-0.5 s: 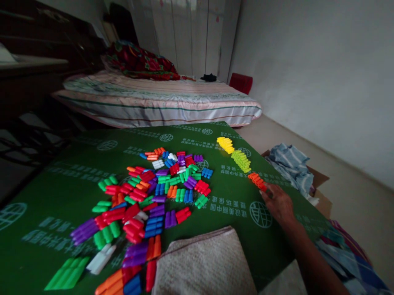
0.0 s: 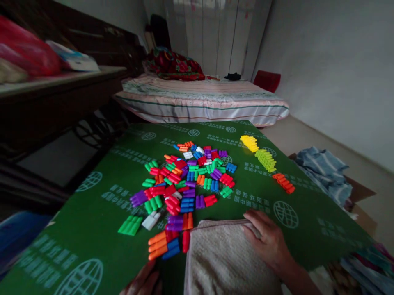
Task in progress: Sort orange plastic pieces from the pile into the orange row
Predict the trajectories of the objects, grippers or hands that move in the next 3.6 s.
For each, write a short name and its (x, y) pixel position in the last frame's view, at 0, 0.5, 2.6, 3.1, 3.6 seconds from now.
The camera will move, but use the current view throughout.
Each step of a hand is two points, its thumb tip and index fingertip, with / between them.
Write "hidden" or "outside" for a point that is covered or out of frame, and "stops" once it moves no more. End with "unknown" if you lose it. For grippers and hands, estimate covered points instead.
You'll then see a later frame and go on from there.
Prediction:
three-peg orange plastic block: (158, 245) (158, 245) hidden hidden (197, 228)
right hand: (246, 225)/(241, 217) (228, 244)/(223, 240) (200, 233)/(198, 233) (198, 234)/(195, 227) (205, 232)/(197, 227)

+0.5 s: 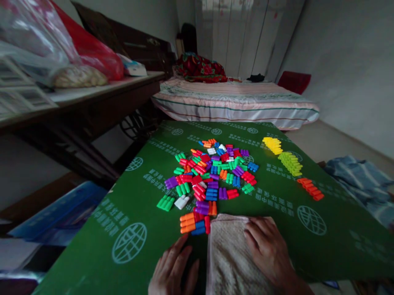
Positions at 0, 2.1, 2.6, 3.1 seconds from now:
three-peg orange plastic block: (188, 223) hidden hidden (220, 212)
right hand: (249, 232)/(243, 227) (223, 216)/(222, 215) (221, 217)/(219, 210) (227, 217)/(221, 211)

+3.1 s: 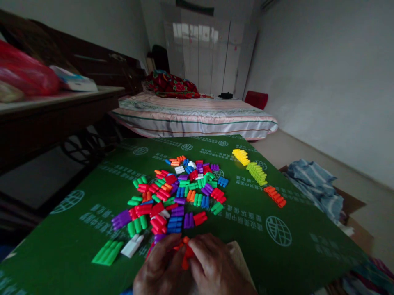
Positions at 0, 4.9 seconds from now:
three-peg orange plastic block: (186, 252) (289, 208)
right hand: (194, 257)/(185, 252) (287, 210)/(288, 205)

